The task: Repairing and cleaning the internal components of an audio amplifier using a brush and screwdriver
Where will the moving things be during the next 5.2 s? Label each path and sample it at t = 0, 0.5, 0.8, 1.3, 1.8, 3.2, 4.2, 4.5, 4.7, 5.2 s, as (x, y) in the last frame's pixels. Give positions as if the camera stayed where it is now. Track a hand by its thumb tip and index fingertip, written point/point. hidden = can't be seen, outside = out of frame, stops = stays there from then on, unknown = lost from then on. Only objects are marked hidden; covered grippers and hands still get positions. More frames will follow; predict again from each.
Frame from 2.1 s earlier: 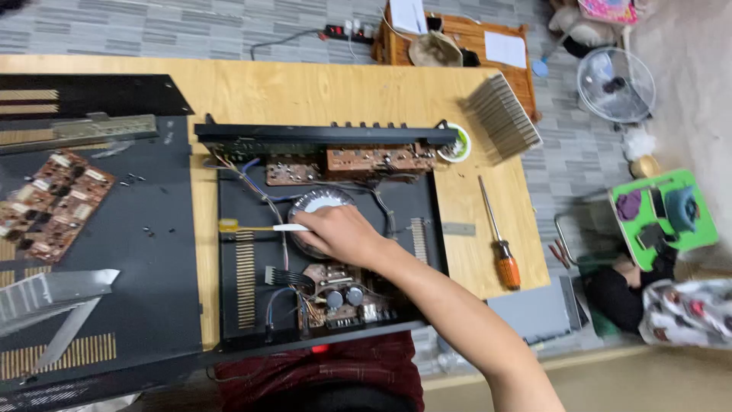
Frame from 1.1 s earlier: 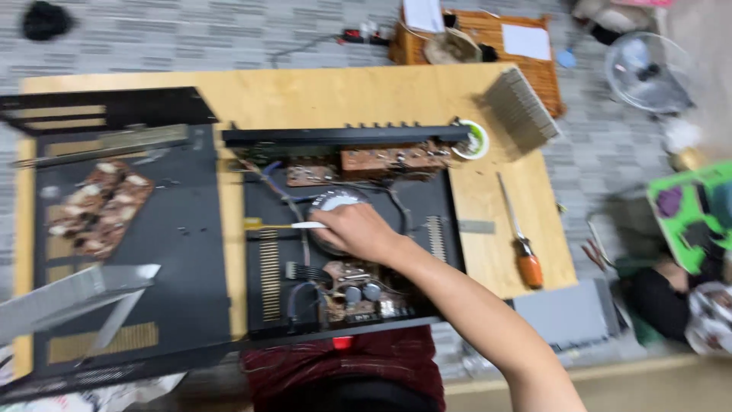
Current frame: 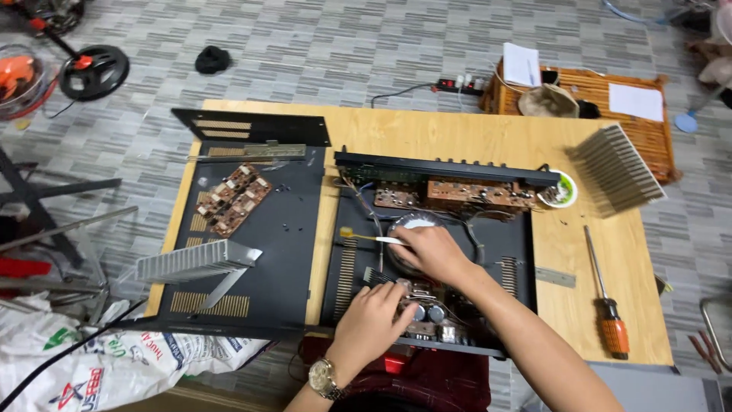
white and yellow toothbrush: (380, 239) (389, 230) (397, 225) (396, 226) (399, 224) (509, 231) (514, 232) (504, 227) (493, 219) (526, 233)
left hand: (415, 305)/(407, 289) (415, 310)/(407, 302) (415, 310)/(407, 302) (412, 310)/(405, 302) (408, 307)/(404, 297) (422, 315)/(415, 303) (422, 317)/(414, 306) (419, 317)/(412, 305) (419, 318)/(413, 305) (418, 317)/(412, 299)
right hand: (394, 247)/(396, 240) (404, 239)/(405, 235) (408, 238)/(410, 228) (407, 234)/(415, 228) (405, 232)/(419, 228) (522, 246)/(519, 234) (526, 248)/(522, 235) (520, 244)/(514, 231) (508, 235)/(503, 222) (544, 262)/(538, 245)

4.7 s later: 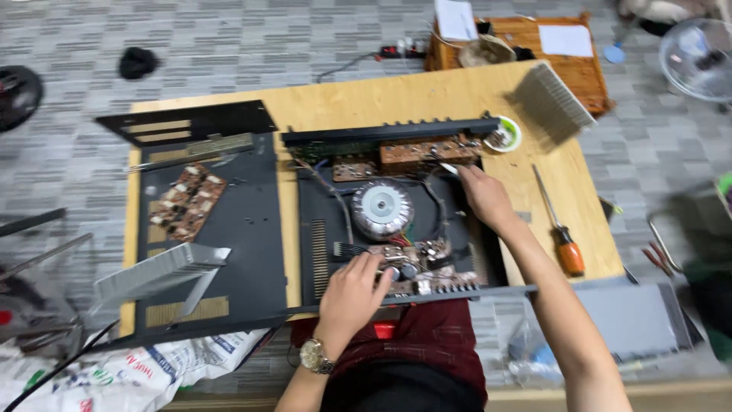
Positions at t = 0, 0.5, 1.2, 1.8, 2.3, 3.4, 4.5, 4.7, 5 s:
white and yellow toothbrush: (448, 168) (480, 176) (493, 183) (499, 188) (491, 183) (388, 263) (353, 166) (366, 164) (356, 165)
left hand: (391, 272)/(384, 261) (390, 271)/(382, 256) (390, 270)/(381, 259) (391, 271)/(382, 258) (391, 271)/(382, 257) (400, 277)/(396, 261) (348, 167)/(355, 166) (361, 168)/(366, 160) (340, 173)/(351, 160)
right hand: (464, 181)/(458, 170) (499, 199)/(492, 185) (505, 200)/(504, 193) (510, 206)/(511, 203) (502, 208)/(503, 200) (403, 284)/(395, 268) (447, 251)/(444, 246) stops

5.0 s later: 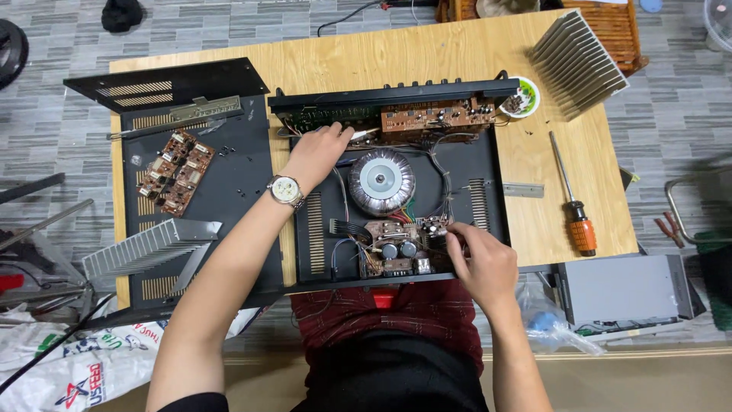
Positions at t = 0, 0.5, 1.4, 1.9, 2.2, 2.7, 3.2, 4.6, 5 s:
white and yellow toothbrush: (356, 136) (353, 143) (369, 136) (366, 139) (358, 144) (369, 147) (331, 151) (343, 132) (352, 131)
left hand: (338, 145)/(350, 130) (323, 149)/(347, 136) (349, 143)/(374, 127) (338, 147)/(359, 138) (329, 155)/(340, 149) (359, 153)/(357, 155) (316, 151)/(312, 154) (327, 138)/(321, 146) (338, 143)/(339, 134)

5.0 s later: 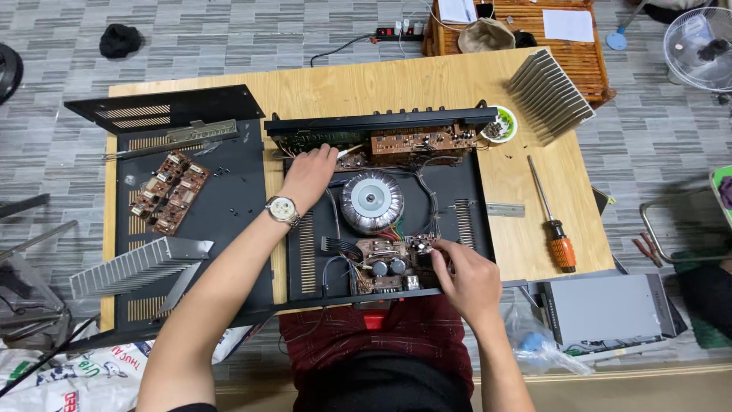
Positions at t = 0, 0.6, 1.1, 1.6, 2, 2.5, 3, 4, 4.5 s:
white and yellow toothbrush: (344, 152) (356, 154) (354, 153) (350, 156) (359, 152) (362, 149) (366, 151) (331, 164) (333, 162)
left hand: (331, 163)/(332, 155) (347, 160)/(346, 158) (342, 165)/(340, 155) (333, 165)/(332, 161) (344, 160)/(344, 155) (346, 157)/(348, 152) (352, 156)/(352, 150) (315, 169)/(314, 168) (319, 165)/(321, 163)

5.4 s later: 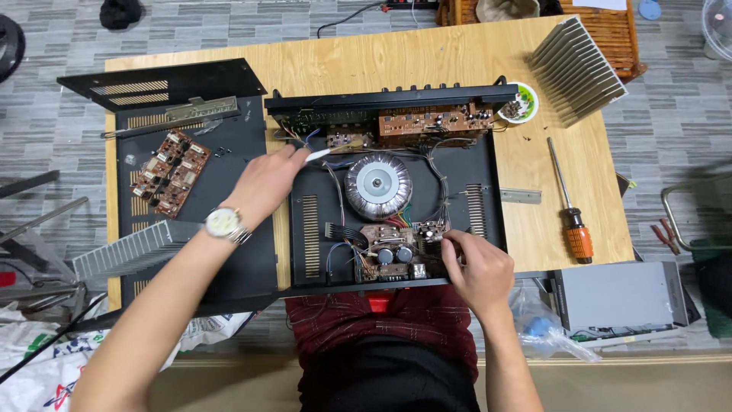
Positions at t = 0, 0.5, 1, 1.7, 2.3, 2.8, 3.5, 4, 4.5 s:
white and yellow toothbrush: (323, 152) (343, 246) (434, 276) (612, 224) (533, 188) (506, 157) (506, 163) (497, 148) (494, 183)
left hand: (299, 163)/(305, 162) (309, 273)/(315, 268) (396, 316)/(404, 295) (342, 246)/(350, 234) (352, 245)/(354, 234) (354, 245)/(353, 236) (354, 244)/(354, 234) (350, 245)/(350, 234) (354, 243)/(351, 226)
right hand: (445, 238)/(443, 236) (436, 256)/(439, 251) (407, 324)/(377, 269) (609, 256)/(591, 256) (553, 205)/(549, 213) (519, 166)/(522, 179) (515, 171)/(519, 175) (506, 157)/(512, 162) (509, 193)/(516, 196)

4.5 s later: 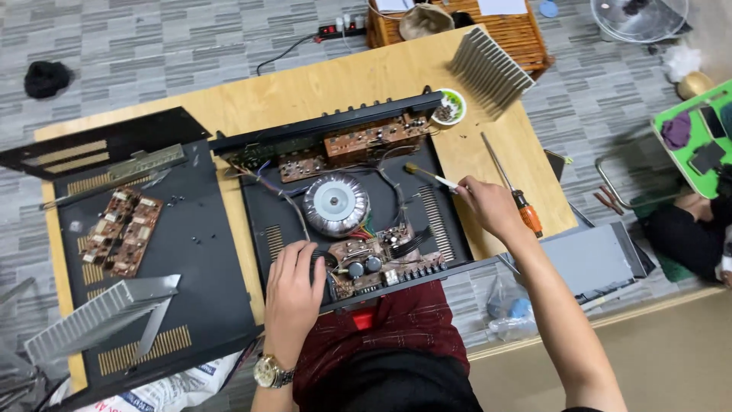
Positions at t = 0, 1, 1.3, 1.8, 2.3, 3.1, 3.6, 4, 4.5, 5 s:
white and yellow toothbrush: (444, 181) (430, 168) (405, 155) (418, 166) (418, 166) (366, 241) (355, 250) (351, 261) (380, 210) (336, 169)
black ribbon cable with grey connector: (326, 259) (326, 259) (326, 259) (326, 259) (326, 259) (296, 258) (310, 256) (309, 258) (317, 256) (327, 255)
left hand: (320, 261)/(315, 246) (319, 262)/(316, 249) (320, 264)/(315, 250) (320, 262)/(317, 253) (316, 261)/(313, 251) (293, 270)/(291, 245) (305, 264)/(307, 246) (307, 267)/(309, 247) (315, 266)/(315, 247) (322, 262)/(323, 243)
right hand: (458, 188)/(465, 189) (438, 177)/(452, 175) (415, 165)/(425, 160) (431, 174)/(436, 173) (434, 175)/(439, 174) (390, 249)/(384, 247) (379, 257)/(373, 254) (373, 262)/(371, 262) (402, 243)/(396, 233) (330, 142)/(333, 150)

